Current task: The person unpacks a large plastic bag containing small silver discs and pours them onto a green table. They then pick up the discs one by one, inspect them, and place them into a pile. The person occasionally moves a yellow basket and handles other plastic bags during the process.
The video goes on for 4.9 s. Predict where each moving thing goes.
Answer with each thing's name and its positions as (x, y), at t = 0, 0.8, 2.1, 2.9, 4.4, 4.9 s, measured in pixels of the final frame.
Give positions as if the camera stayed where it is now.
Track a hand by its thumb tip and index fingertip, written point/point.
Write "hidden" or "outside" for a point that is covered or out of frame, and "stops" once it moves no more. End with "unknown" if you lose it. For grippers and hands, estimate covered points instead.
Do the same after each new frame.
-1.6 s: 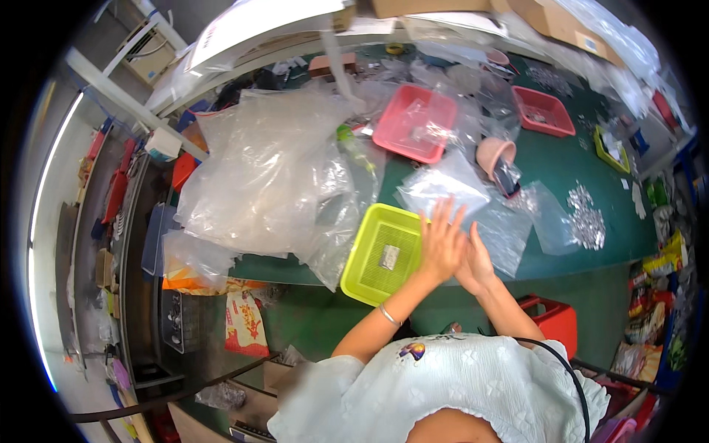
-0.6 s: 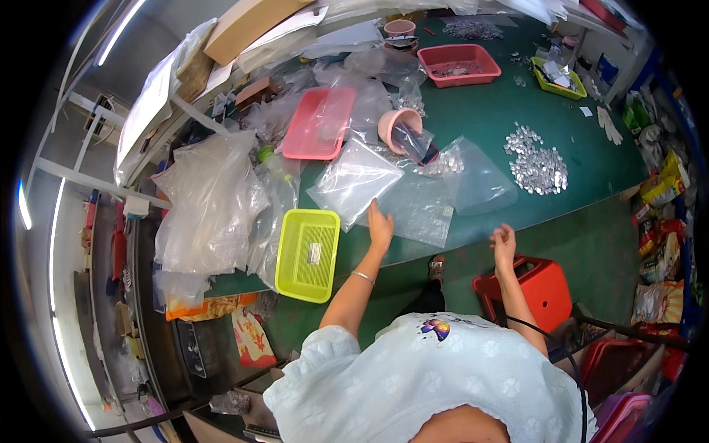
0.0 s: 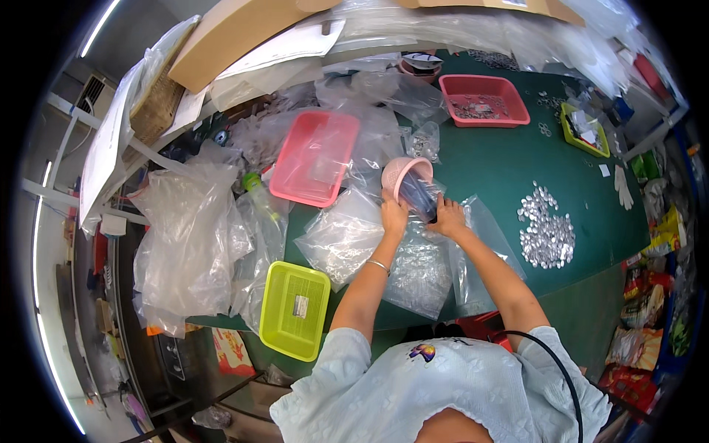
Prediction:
red phone in a clear bag: (420, 196) (434, 186) (454, 201) (442, 181) (430, 181) (430, 181)
left hand: (399, 198)/(384, 190) (413, 201)/(419, 204) (455, 208)/(440, 195) (446, 189)/(431, 182) (389, 279)/(380, 268) (368, 265)/(360, 247)
right hand: (429, 228)/(442, 192) (447, 212)/(448, 171) (455, 183)/(451, 205) (452, 184)/(446, 176) (462, 198)/(459, 181) (506, 257)/(507, 259)

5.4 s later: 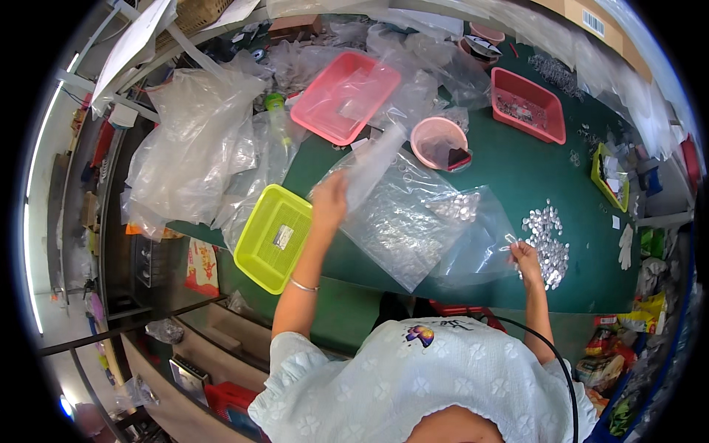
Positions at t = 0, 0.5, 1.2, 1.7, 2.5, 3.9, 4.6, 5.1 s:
flat stack of clear plastic bags: (363, 168) (268, 163) (236, 123) (245, 136) stops
clear zip bag with silver discs: (476, 235) (470, 235) (472, 237) (487, 230) (509, 227) stops
large clear bag with white label: (399, 217) (399, 217) (399, 217) (399, 217) (401, 201) (372, 258) (387, 218) (398, 205)
left hand: (345, 185)/(346, 175) (244, 182)/(242, 173) (201, 142)/(180, 137) (384, 212)/(377, 191) (433, 260)/(434, 256) (434, 241)/(431, 234) (443, 253)/(445, 246) (448, 262)/(454, 255)
right hand: (512, 244)/(509, 252) (504, 249)/(499, 253) (502, 259)/(499, 261) (536, 233)/(531, 237) (479, 258)/(482, 249) (448, 240)/(457, 243) (405, 203)/(415, 177) (392, 187)/(393, 174)

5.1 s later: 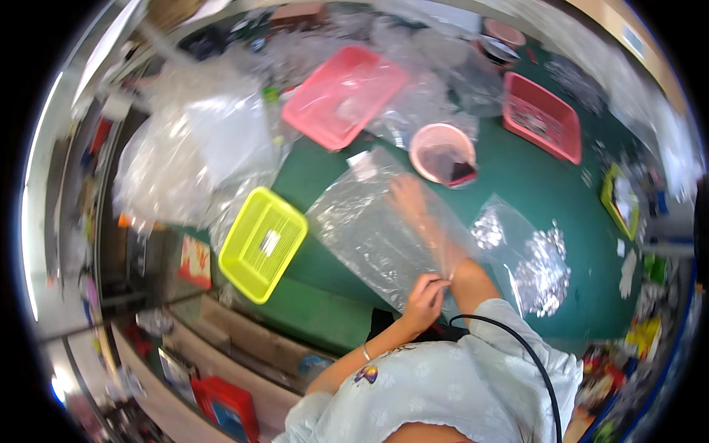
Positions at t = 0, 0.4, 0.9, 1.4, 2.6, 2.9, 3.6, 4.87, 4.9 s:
bunch of metal rings: hidden hidden hidden hidden hidden (458, 277) (470, 297) (546, 285) (545, 284)
left hand: (440, 288)/(447, 282) (432, 288)/(439, 283) (423, 285)/(429, 280) (424, 285)/(431, 279) (431, 256)/(453, 269) (462, 254)/(483, 263) (477, 265)/(504, 266) (548, 267)/(555, 264) (547, 267)/(554, 265)
right hand: (388, 196)/(390, 182) (390, 206)/(391, 199) (395, 218)/(396, 208) (408, 220)/(406, 214) (453, 272)/(445, 275) (457, 299)/(459, 290) (506, 322)/(514, 313) (581, 280)/(584, 269) (583, 272)/(584, 261)

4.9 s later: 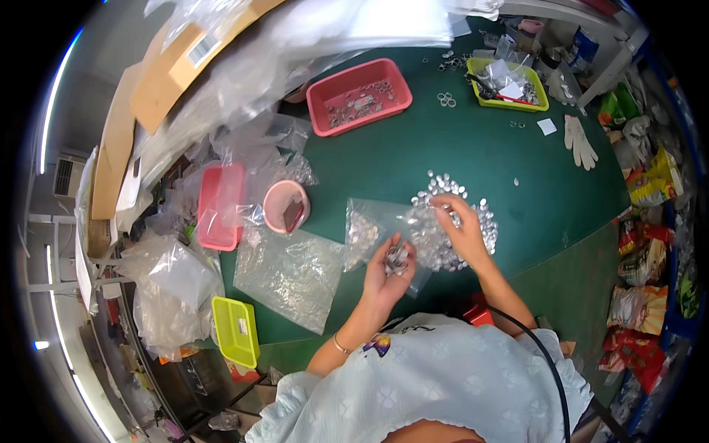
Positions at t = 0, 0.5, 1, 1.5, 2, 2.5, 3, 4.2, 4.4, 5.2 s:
bunch of metal rings: (397, 258) (412, 260) (414, 253) (414, 256) (413, 255) (416, 255) (417, 256) (391, 285) (383, 285) (332, 288)
small cluster of metal rings: (446, 100) (446, 100) (442, 102) (449, 107) (457, 111) (457, 118) (454, 146) (394, 266) (382, 280) (326, 287)
left hand: (386, 243)/(398, 234) (399, 242)/(410, 245) (403, 241)/(411, 238) (404, 242)/(412, 239) (403, 242)/(409, 239) (408, 240)/(413, 237) (409, 242)/(416, 239) (385, 271)/(394, 262) (377, 271)/(388, 264) (315, 278)/(325, 268)
right hand: (435, 219)/(434, 206) (444, 114)/(457, 95) (440, 108)/(444, 102) (448, 108)/(452, 104) (457, 104)/(455, 103) (460, 110)/(445, 111) (455, 136)/(441, 132) (392, 245)/(385, 243) (376, 259)/(372, 258) (312, 305)/(306, 298)

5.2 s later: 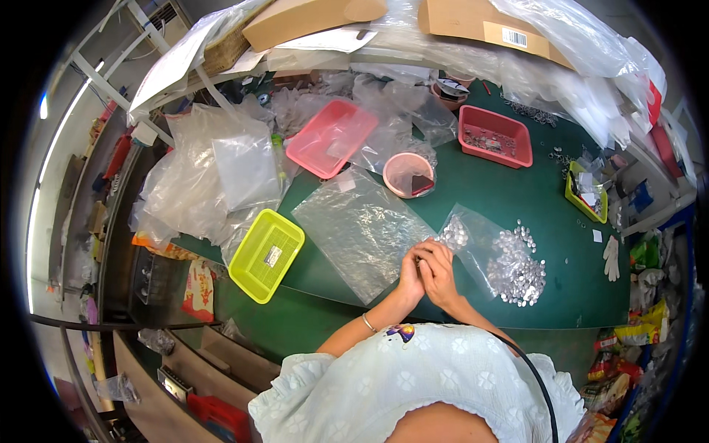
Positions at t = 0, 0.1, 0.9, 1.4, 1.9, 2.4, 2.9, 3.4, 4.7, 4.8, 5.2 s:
clear zip bag with silver discs: (476, 246) (476, 246) (476, 246) (476, 246) (476, 246) (476, 246) (476, 246) (476, 246) (474, 247) (474, 246) (462, 250)
bunch of metal rings: (424, 261) (418, 259) (396, 273) (363, 260) (378, 260) hidden hidden hidden hidden hidden hidden
small cluster of metal rings: (428, 256) (421, 254) (397, 270) (366, 256) (380, 257) hidden hidden hidden hidden hidden hidden
crumpled clear plastic bag: (430, 114) (430, 114) (422, 109) (390, 192) (404, 240) (415, 233) (460, 154) (421, 111) hidden hidden hidden
left hand: (420, 244)/(433, 240) (413, 245)/(422, 241) (388, 256)/(397, 257) (357, 235)/(375, 238) (377, 238)/(382, 237) (364, 241)/(366, 224) (356, 285)/(359, 276) (359, 286)/(363, 280) (412, 303)/(413, 294) (424, 305)/(425, 295) (485, 306)/(461, 286)
right hand: (423, 261)/(421, 252) (430, 242)/(427, 232) (445, 110)/(443, 108) (389, 245)/(382, 241) (394, 287)/(395, 286) (450, 234)/(438, 231) (486, 119)/(484, 117) (439, 111)/(434, 105) (494, 285)/(502, 281) (489, 279)/(496, 269) (490, 279)/(485, 280)

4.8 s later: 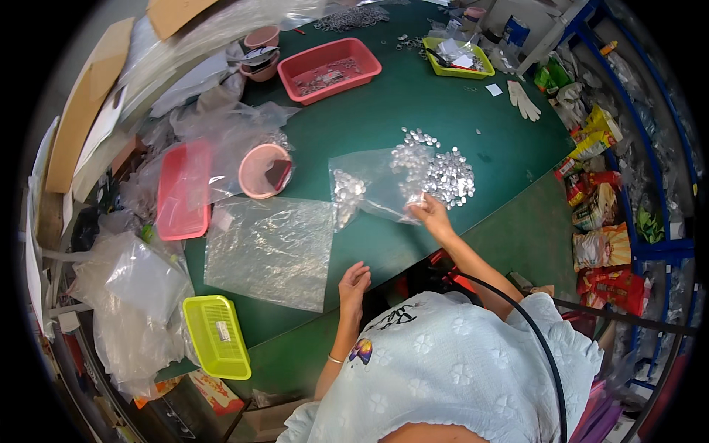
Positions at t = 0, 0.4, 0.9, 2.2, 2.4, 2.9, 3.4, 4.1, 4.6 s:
clear zip bag with silver discs: (377, 185) (373, 190) (380, 200) (380, 193) stops
small silver disc: hidden hidden hidden (464, 153) (472, 148) (480, 151) (477, 153) (477, 153) (474, 141)
left hand: (368, 274)/(363, 263) (427, 233)/(390, 231) (423, 210)/(406, 199) (465, 162)/(456, 143) (471, 153)/(468, 140) (477, 155)/(474, 143) (474, 156)/(473, 145) (476, 156)/(474, 149) (476, 159)/(461, 142)
right hand: (411, 207)/(413, 191) (412, 209)/(408, 212) (451, 165)/(447, 157) (467, 154)/(458, 147) (474, 148)/(469, 140) (483, 148)/(478, 145) (480, 152)/(475, 145) (478, 154)/(476, 144) (476, 141)/(473, 139)

